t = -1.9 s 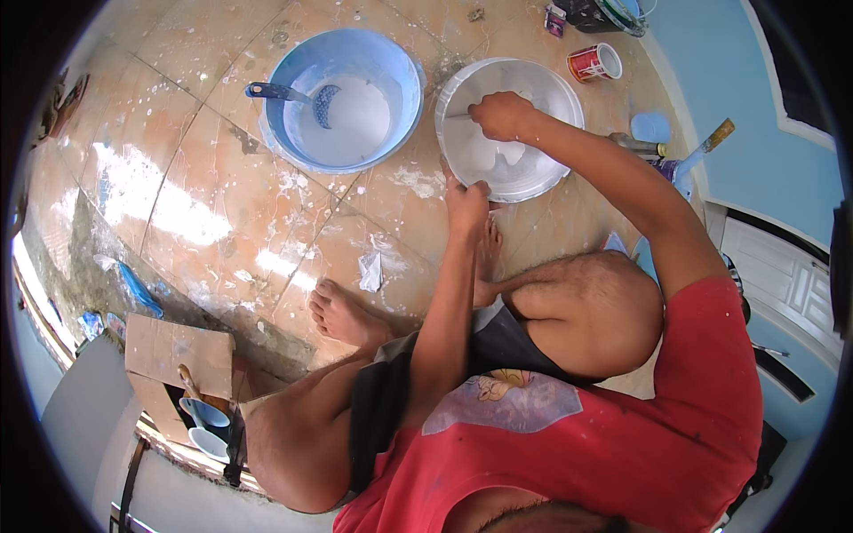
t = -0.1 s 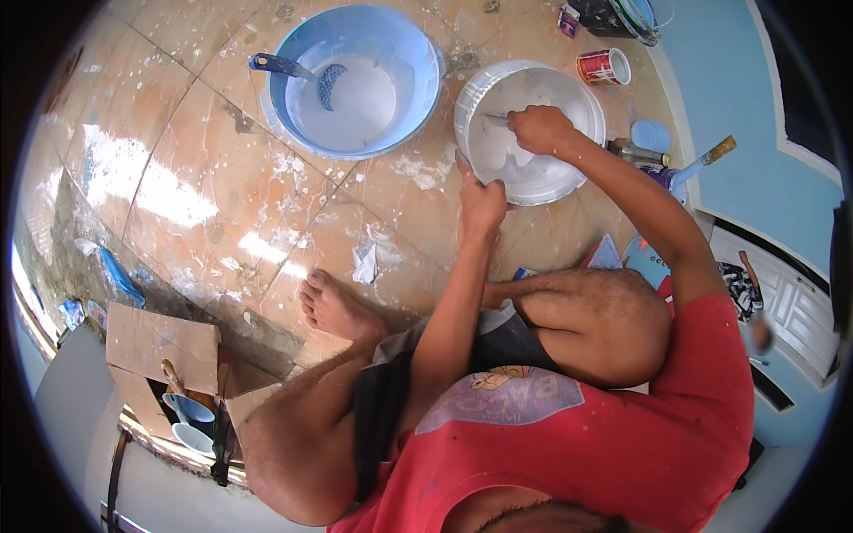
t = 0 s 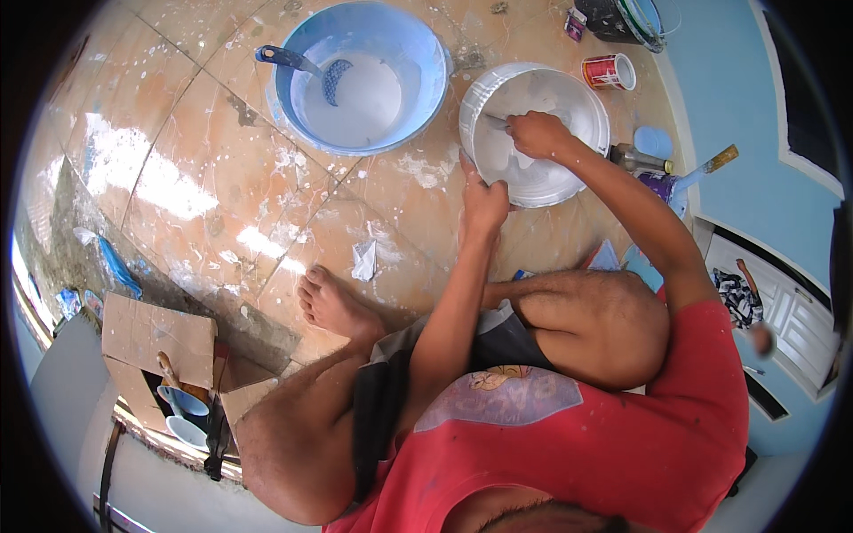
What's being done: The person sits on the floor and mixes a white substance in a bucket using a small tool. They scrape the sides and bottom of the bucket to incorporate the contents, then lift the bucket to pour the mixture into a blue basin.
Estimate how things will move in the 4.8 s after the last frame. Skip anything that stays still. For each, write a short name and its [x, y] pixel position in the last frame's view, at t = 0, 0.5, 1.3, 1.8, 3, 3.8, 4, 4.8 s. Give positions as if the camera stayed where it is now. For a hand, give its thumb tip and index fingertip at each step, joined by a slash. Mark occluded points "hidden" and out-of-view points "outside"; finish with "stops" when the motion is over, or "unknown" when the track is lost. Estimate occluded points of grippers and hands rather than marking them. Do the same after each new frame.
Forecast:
wooden-handled metal scraper: [508, 125] [497, 114] [506, 132] [497, 133] [491, 132] [490, 145] [494, 129] [498, 134]
right hand: [515, 138]/[516, 135] [508, 120]/[504, 113] [508, 141]/[505, 136] [501, 143]/[502, 138] [497, 145]/[496, 138] [500, 152]/[498, 145] [503, 137]/[502, 130] [505, 145]/[505, 143]

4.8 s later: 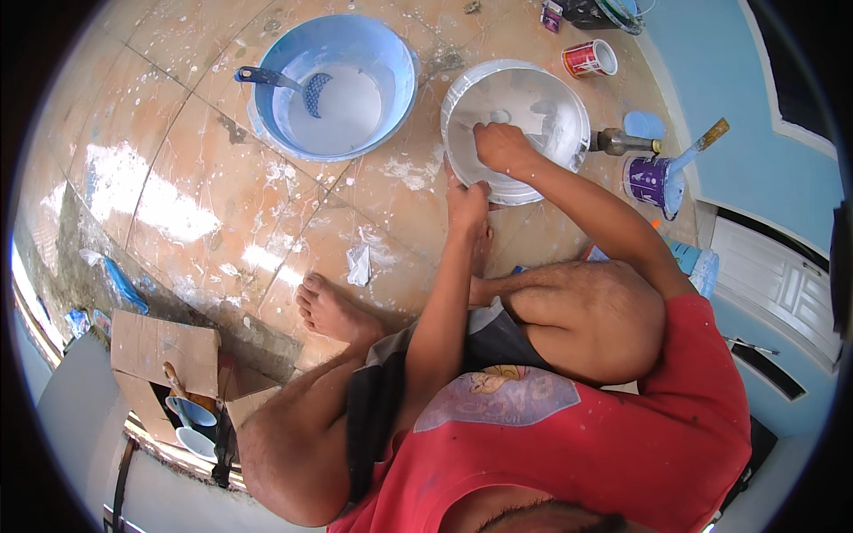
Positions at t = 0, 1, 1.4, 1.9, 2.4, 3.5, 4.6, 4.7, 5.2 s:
wooden-handled metal scraper: [477, 132] [501, 138] [494, 147] [489, 142] [494, 130] [502, 128] [497, 138] [494, 141] [496, 145]
left hand: [485, 187]/[452, 150] [493, 196]/[463, 172] [494, 197]/[483, 181] [489, 193]/[464, 174] [492, 198]/[475, 184] [498, 195]/[479, 180] [499, 194]/[473, 173] stops
right hand: [485, 142]/[485, 140] [505, 153]/[509, 146] [493, 164]/[496, 163] [494, 156]/[496, 152] [501, 141]/[502, 137] [511, 137]/[512, 134] [505, 151]/[507, 147] [502, 157]/[504, 152] [492, 157]/[506, 157]

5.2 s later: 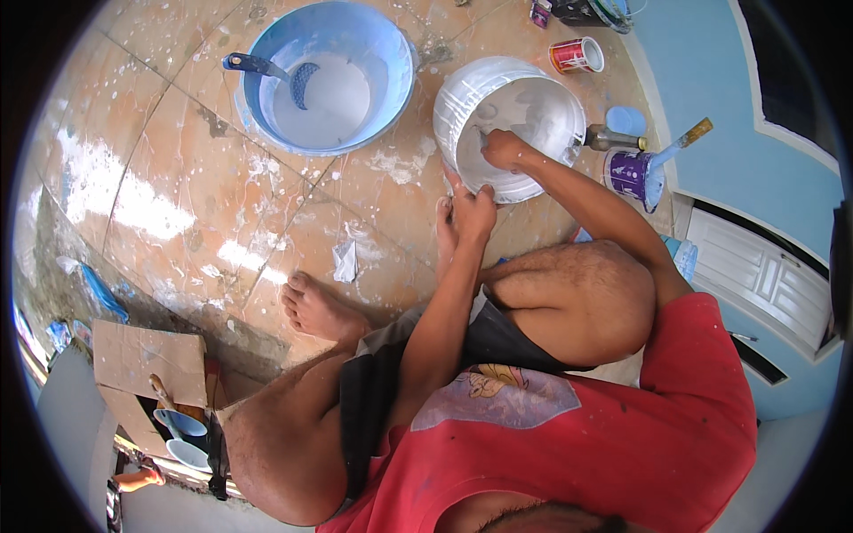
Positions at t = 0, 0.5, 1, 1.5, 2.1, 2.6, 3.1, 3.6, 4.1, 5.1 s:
wooden-handled metal scraper: [486, 139] [487, 141] [481, 134] [476, 118] [481, 152] [478, 135] [477, 155] [477, 156] [462, 129] [493, 141]
left hand: [484, 188]/[461, 164] [485, 190]/[456, 163] [467, 177]/[453, 152] [459, 174]/[437, 137] [456, 175]/[433, 136] [456, 177]/[444, 145] [464, 184]/[438, 140] [468, 189]/[434, 147] [466, 189]/[436, 152] [467, 188]/[445, 155]
right hand: [482, 150]/[495, 150] [485, 154]/[499, 150] [491, 144]/[489, 138] [481, 129]/[483, 128] [492, 156]/[493, 152] [483, 144]/[485, 144] [488, 160]/[486, 155] [488, 162]/[489, 163] [468, 138]/[469, 138] [499, 150]/[501, 150]

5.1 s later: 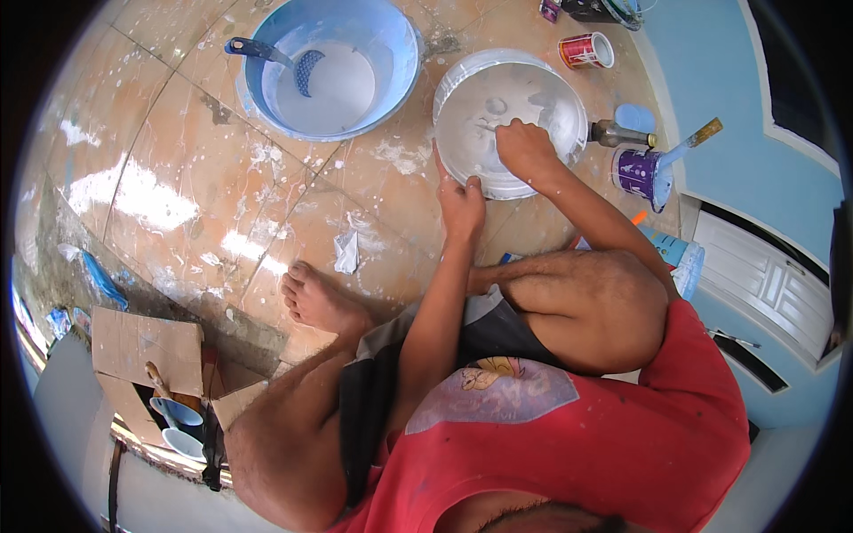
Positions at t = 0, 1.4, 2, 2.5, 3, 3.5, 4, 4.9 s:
white plastic bucket: [509, 124] [527, 139] [526, 137] [524, 136] [514, 108] [515, 120] [520, 119] [523, 116]
wooden-handled metal scraper: [500, 133] [502, 172] [499, 150] [492, 163] [492, 119] [504, 153] [504, 133] [490, 140]
left hand: [473, 180]/[450, 146] [478, 189]/[449, 142] [476, 188]/[447, 142] [475, 188]/[445, 143] [473, 161]/[440, 124] [468, 170]/[441, 133] [472, 168]/[445, 132] [469, 163]/[445, 122]
right hand: [506, 142]/[508, 143] [510, 187]/[509, 181] [510, 160]/[509, 160] [501, 179]/[502, 176] [501, 136]/[502, 132] [514, 167]/[512, 163] [509, 144]/[509, 141] [491, 156]/[495, 148]

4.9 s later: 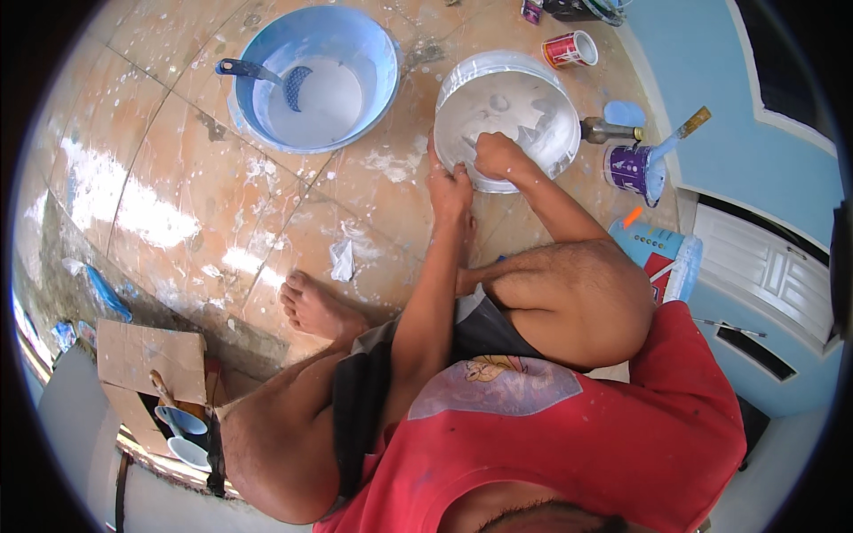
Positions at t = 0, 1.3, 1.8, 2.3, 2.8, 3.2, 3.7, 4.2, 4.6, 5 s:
white plastic bucket: [508, 121] [491, 106] [483, 96] [480, 98] [488, 101] [480, 105] [470, 96] stops
wooden-handled metal scraper: [478, 147] [472, 132] [463, 133] [454, 128] [459, 124] [468, 146] [455, 104] [461, 132] [462, 107] [457, 130]
left hand: [458, 169]/[433, 131] [452, 160]/[420, 132] [457, 150]/[429, 132] [454, 154]/[433, 138] [457, 156]/[425, 137] [456, 160]/[433, 142] [450, 148]/[430, 132] [445, 147]/[432, 133] [452, 145]/[440, 133] [445, 147]/[432, 133]
right hand: [480, 162]/[483, 154] [471, 153]/[472, 148] [468, 144]/[473, 139] [461, 141]/[463, 137] [462, 142]/[463, 137] [473, 158]/[475, 154] [461, 119]/[459, 121] [468, 145]/[466, 144] [468, 120]/[468, 117] [462, 137]/[465, 130]

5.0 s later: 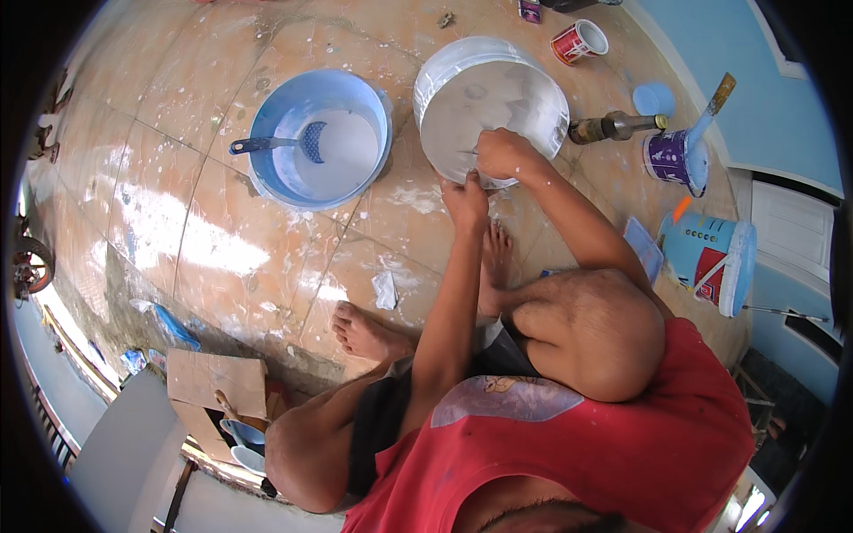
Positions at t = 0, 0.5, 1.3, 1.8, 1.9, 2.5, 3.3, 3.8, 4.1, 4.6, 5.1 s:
white plastic bucket: [490, 112] [501, 122] [510, 132] [512, 131] [513, 130] [522, 133] [521, 133] [521, 127] [517, 128] [517, 130] [524, 127]
wooden-handled metal scraper: [478, 152] [478, 154] [486, 159] [501, 160] [492, 142] [508, 152] [499, 158] [502, 169] [513, 148] [508, 165] [499, 143]
left hand: [470, 171]/[456, 159] [477, 182]/[447, 158] [481, 191]/[449, 163] [480, 187]/[461, 168] [482, 189]/[450, 161] [486, 187]/[465, 167] [489, 185]/[466, 163] [499, 189]/[475, 164] [495, 192]/[451, 164] stops
right hand: [484, 159]/[487, 150] [488, 168]/[487, 158] [499, 169]/[497, 162] [510, 169]/[509, 165] [503, 154]/[501, 149] [513, 163]/[512, 160] [506, 169]/[506, 163] [508, 185]/[513, 179] [514, 161]/[516, 156] [514, 174]/[517, 166] [502, 159]/[505, 152]

